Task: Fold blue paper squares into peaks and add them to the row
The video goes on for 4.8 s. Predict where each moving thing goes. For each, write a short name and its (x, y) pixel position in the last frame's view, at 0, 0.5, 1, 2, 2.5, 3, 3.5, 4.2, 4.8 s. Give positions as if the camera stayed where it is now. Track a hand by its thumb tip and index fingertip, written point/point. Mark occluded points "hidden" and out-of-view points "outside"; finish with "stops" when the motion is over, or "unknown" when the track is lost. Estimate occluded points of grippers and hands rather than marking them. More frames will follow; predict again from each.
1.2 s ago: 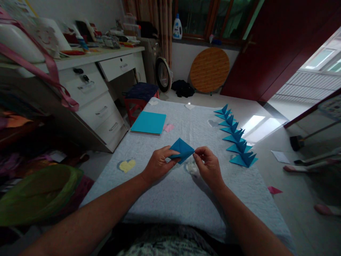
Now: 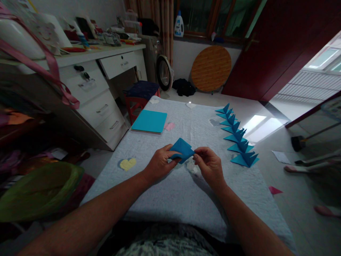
folded blue origami paper: (182, 151) (182, 152) (182, 153) (183, 154) (182, 152) (183, 152) (182, 156) (183, 163) (183, 159)
left hand: (180, 159)/(184, 158) (177, 161)/(186, 160) (176, 161)/(183, 162) (175, 162)/(185, 162) (179, 160)/(184, 161) (178, 161)/(183, 161) (177, 165)/(185, 164) (176, 166)/(180, 168) (181, 168)/(186, 168)
right hand: (194, 155)/(194, 153) (194, 159)/(187, 157) (195, 161)/(186, 160) (193, 158)/(190, 155) (193, 157)/(189, 157) (194, 156)/(189, 158) (190, 159)/(189, 160) (183, 167)/(188, 162) (184, 162)/(191, 159)

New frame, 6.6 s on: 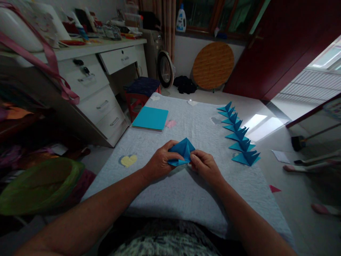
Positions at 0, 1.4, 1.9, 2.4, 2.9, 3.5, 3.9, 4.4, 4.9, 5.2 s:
folded blue origami paper: (183, 151) (184, 160) (184, 157) (182, 149) (182, 150) (180, 151) (179, 152) stops
left hand: (184, 165)/(186, 162) (183, 168)/(187, 168) (185, 168)/(188, 164) (183, 159)/(182, 156) (185, 160)/(182, 159) (182, 157)/(179, 156) (184, 159)/(181, 139) (183, 157)/(179, 144) (181, 155)/(178, 155) (182, 156)/(179, 155)
right hand: (190, 156)/(190, 162) (189, 159)/(190, 167) (188, 161)/(193, 168) (190, 161)/(189, 154) (190, 160)/(189, 163) (188, 161)/(187, 154) (186, 160)/(187, 161) (184, 160)/(185, 163) (184, 160)/(184, 162) (184, 159)/(181, 162)

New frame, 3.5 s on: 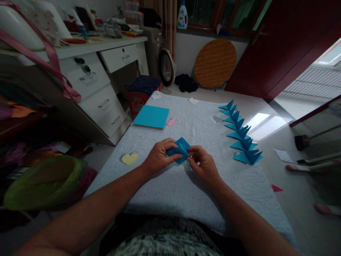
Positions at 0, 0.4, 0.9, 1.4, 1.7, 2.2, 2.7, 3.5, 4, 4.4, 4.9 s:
left hand: (182, 155)/(180, 154) (184, 157)/(181, 137) (184, 156)/(180, 142) (182, 153)/(178, 153) (182, 154)/(180, 153) (182, 153)/(179, 153) (181, 154)/(181, 154) (182, 157)/(187, 151) (183, 159)/(180, 144) (186, 156)/(182, 142) (186, 156)/(179, 159)
right hand: (188, 159)/(187, 153) (187, 158)/(187, 160) (185, 158)/(185, 161) (184, 158)/(184, 161) (184, 158)/(182, 160) (184, 158)/(181, 160) (184, 157)/(179, 159) (183, 159)/(180, 162) (184, 157)/(186, 166) (191, 151)/(190, 153) (192, 151)/(193, 155)

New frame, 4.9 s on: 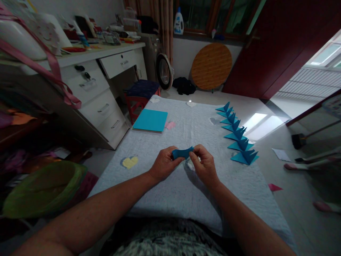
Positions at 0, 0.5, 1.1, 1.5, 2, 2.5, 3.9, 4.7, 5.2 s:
folded blue origami paper: (182, 153) (182, 155) (181, 150) (178, 150) (175, 148) (178, 149) stops
left hand: (185, 158)/(178, 161) (186, 160)/(180, 163) (185, 158)/(185, 153) (183, 157)/(179, 151) (182, 155)/(179, 149) (183, 157)/(179, 151) (180, 157)/(180, 147) (180, 158)/(182, 157) (182, 159)/(182, 154)
right hand: (191, 153)/(191, 157) (194, 153)/(194, 158) (191, 155)/(193, 145) (191, 156)/(190, 148) (190, 159)/(185, 148) (189, 160)/(187, 145) (188, 157)/(184, 158) (188, 157)/(185, 156) (189, 159)/(184, 158)

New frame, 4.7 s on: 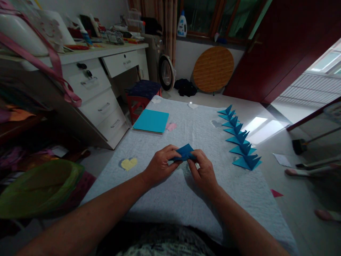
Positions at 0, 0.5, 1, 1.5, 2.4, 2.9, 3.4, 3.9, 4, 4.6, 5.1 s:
folded blue origami paper: (184, 152) (181, 153) (181, 151) (181, 151) (182, 153) (182, 154) (182, 153) (182, 154) (182, 154) (182, 158) (182, 161)
left hand: (181, 161)/(183, 160) (183, 162)/(183, 158) (180, 160)/(181, 158) (180, 160)/(180, 159) (181, 165)/(182, 163) (182, 166)/(182, 164) (183, 165)/(181, 163) (182, 165)/(181, 163) (182, 166)/(181, 164) (184, 171)/(183, 169) (184, 173)/(185, 171)
right hand: (190, 161)/(186, 159) (190, 162)/(185, 162) (196, 155)/(193, 153) (193, 155)/(189, 155) (193, 157)/(189, 159) (192, 157)/(187, 159) (193, 159)/(188, 159) (194, 157)/(188, 160) (193, 157)/(187, 160) (188, 162)/(183, 160) (185, 167)/(188, 166)

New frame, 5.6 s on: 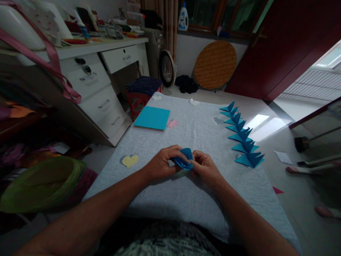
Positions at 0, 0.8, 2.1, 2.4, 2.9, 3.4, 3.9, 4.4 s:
folded blue origami paper: (184, 159) (180, 151) (181, 152) (181, 150) (182, 156) (183, 164) stops
left hand: (185, 167)/(188, 164) (185, 160)/(185, 157) (183, 163)/(183, 161) (182, 161)/(183, 153) (185, 167)/(186, 165) (183, 170)/(188, 171) (186, 168)/(187, 168) (186, 171)/(190, 154)
right hand: (186, 160)/(194, 164) (192, 159)/(187, 156) (192, 161)/(184, 159) (192, 161)/(185, 162) (195, 157)/(192, 157) (188, 164)/(192, 169) (187, 163)/(192, 168) (192, 158)/(193, 164)

